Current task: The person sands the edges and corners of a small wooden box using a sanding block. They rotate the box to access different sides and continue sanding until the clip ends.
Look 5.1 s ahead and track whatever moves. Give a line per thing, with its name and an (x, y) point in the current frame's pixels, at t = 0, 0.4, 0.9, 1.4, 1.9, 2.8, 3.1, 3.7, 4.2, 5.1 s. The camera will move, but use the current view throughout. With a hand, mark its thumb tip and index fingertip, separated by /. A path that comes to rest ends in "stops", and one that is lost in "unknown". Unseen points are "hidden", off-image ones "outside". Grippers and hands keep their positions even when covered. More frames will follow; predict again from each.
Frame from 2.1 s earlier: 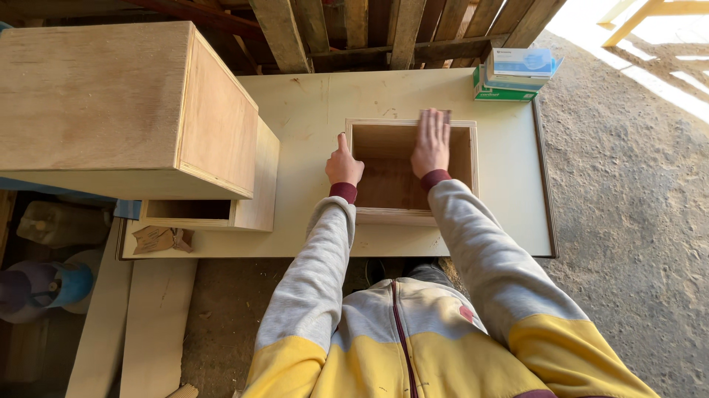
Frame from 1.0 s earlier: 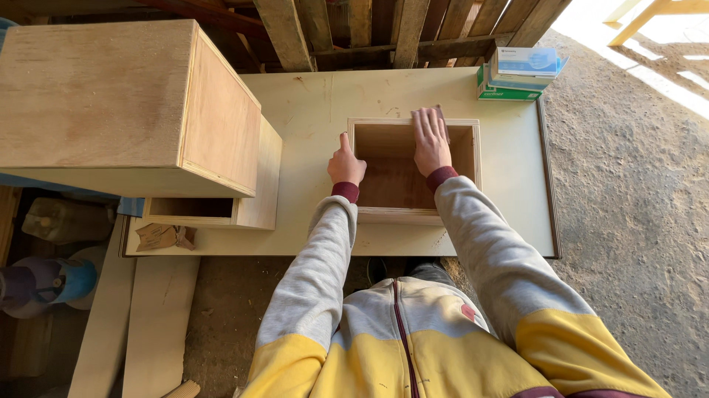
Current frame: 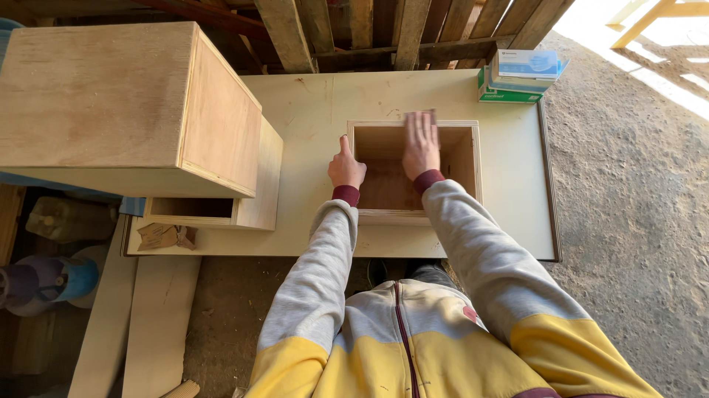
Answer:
small brown sandpaper block: (424, 116) (406, 117) (473, 117) (473, 127) (476, 180) (482, 179) (475, 143) (477, 180) (477, 143) (475, 155)
right hand: (415, 149)/(408, 113) (415, 148)/(395, 122) (463, 145)/(465, 112) (467, 156)/(469, 124) (466, 198)/(472, 170) (462, 192)/(485, 169) (462, 162)/(482, 131) (467, 198)/(474, 171) (464, 160)/(469, 133) (463, 170)/(465, 146)

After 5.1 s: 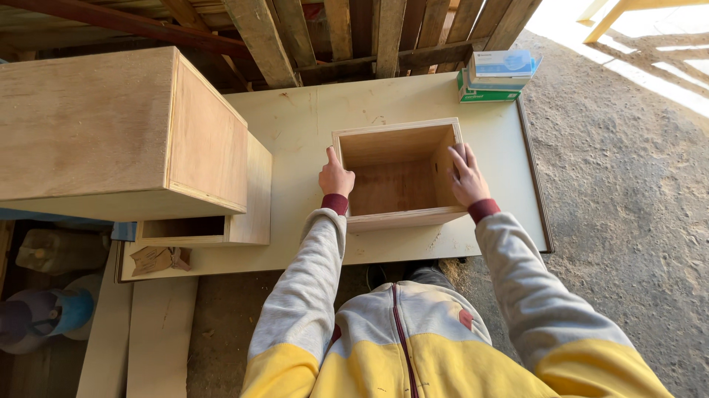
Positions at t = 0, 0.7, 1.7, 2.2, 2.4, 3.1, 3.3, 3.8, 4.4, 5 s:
small brown sandpaper block: (458, 154) (465, 188) (466, 182) (456, 135) (459, 146) (461, 155) (460, 141) (464, 183) (458, 133) (460, 185)
right hand: (447, 169)/(447, 146) (453, 199)/(453, 177) (454, 197)/(456, 172) (446, 153)/(448, 125) (446, 161)/(449, 137) (450, 169)/(454, 145) (448, 154)/(453, 130) (456, 199)/(454, 174) (449, 148)/(448, 122) (449, 199)/(449, 176)

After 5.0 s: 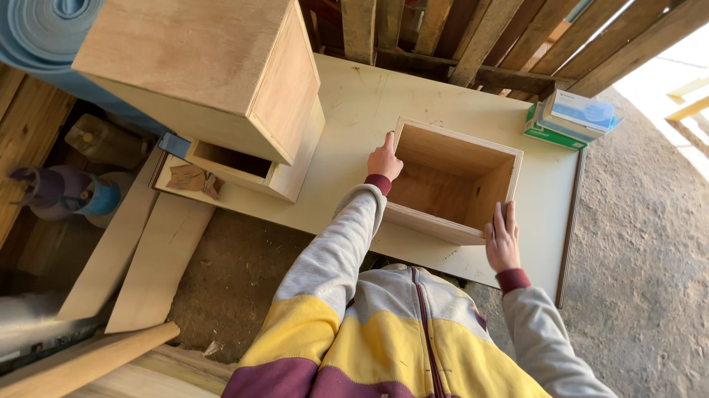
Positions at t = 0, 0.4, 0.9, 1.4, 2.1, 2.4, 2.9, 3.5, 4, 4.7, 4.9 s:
small brown sandpaper block: (502, 212) (512, 170) (498, 217) (512, 162) (499, 222) (512, 189) (490, 227) (510, 171) (495, 227) (507, 169) (506, 190)
right hand: (487, 222)/(495, 200) (498, 180)/(510, 157) (484, 228)/(494, 205) (493, 172)/(509, 150) (482, 232)/(495, 211) (498, 193)/(515, 177) (472, 239)/(486, 218) (491, 183)/(506, 163) (479, 238)/(491, 216) (488, 180)/(501, 160) (486, 201)/(499, 181)

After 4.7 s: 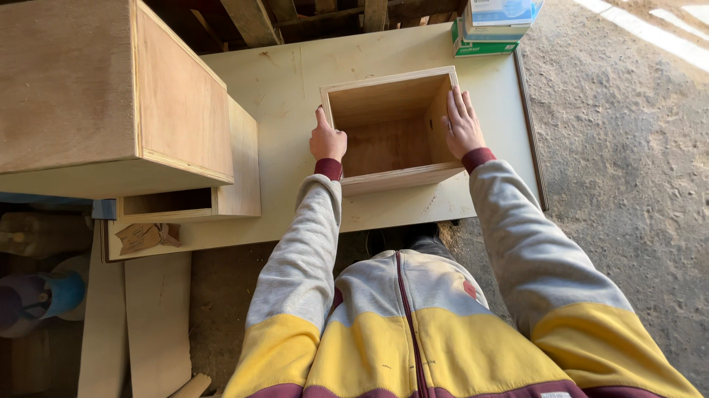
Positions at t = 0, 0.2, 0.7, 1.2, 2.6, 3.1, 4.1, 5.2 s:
small open plywood box: (393, 130) (393, 129) (393, 132) (389, 131) (390, 110) stops
small brown sandpaper block: (455, 97) (462, 119) (458, 130) (452, 121) (452, 122) (458, 124) (407, 159) (375, 161)
left hand: (334, 130)/(321, 110) (335, 130)/(322, 112) (333, 133)/(323, 122) (329, 137)/(321, 128) (319, 101)/(306, 60) (354, 83)/(338, 76) (369, 87)/(337, 83) (321, 106)/(298, 68)
right hand: (441, 116)/(446, 90) (447, 138)/(452, 113) (457, 133)/(464, 108) (452, 118)/(452, 117) (446, 115)/(456, 98) (453, 120)/(464, 98) (408, 175)/(391, 159) (375, 180)/(358, 159)

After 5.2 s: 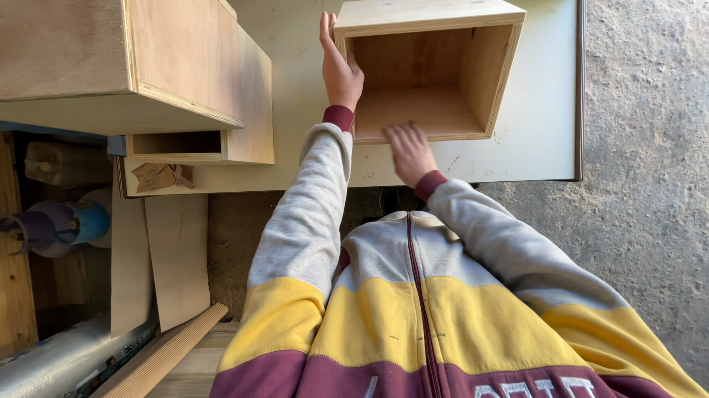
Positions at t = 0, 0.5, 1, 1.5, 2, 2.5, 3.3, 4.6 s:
small brown sandpaper block: (401, 130) (457, 130) (383, 133) (457, 129) (377, 130) (459, 127) (434, 130) (432, 126)
right hand: (399, 151)/(383, 127) (457, 153)/(439, 126) (387, 148)/(367, 129) (454, 146)/(444, 122) (377, 150)/(362, 128) (453, 143)/(445, 121) (436, 144)/(415, 125) (434, 143)/(418, 121)

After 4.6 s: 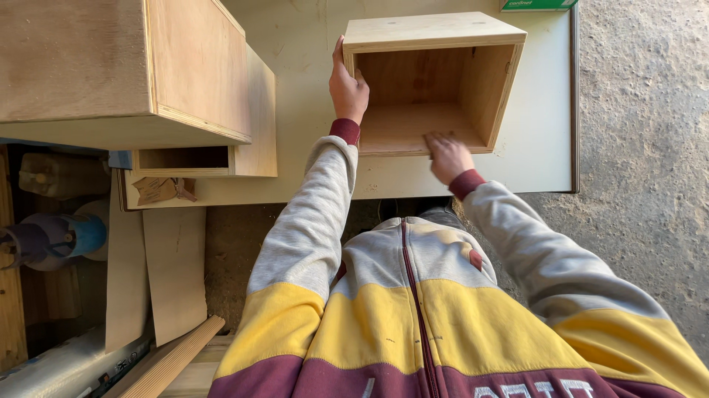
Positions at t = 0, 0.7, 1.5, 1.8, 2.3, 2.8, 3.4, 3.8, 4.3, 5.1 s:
small open plywood box: (429, 85) (427, 85) (429, 81) (426, 81) (428, 83) (425, 82) (427, 83) (428, 79) (431, 64) (433, 71)
small brown sandpaper block: (438, 139) (453, 143) (397, 140) (459, 135) (384, 138) (453, 138) (390, 138) (504, 93) (506, 75) (506, 88)
left hand: (354, 74)/(339, 36) (352, 71)/(337, 34) (353, 69)/(338, 30) (353, 70)/(338, 29) (354, 64)/(341, 25) (352, 61)/(338, 21) (353, 62)/(342, 18) (357, 50)/(345, 13) (363, 50)/(349, 15) (365, 77)/(351, 60)
right hand: (439, 156)/(424, 134) (456, 158)/(439, 136) (405, 159)/(380, 140) (463, 151)/(447, 130) (385, 153)/(369, 136) (452, 154)/(440, 132) (394, 154)/(377, 135) (518, 108)/(495, 84) (498, 83)/(525, 44) (502, 90)/(512, 65)

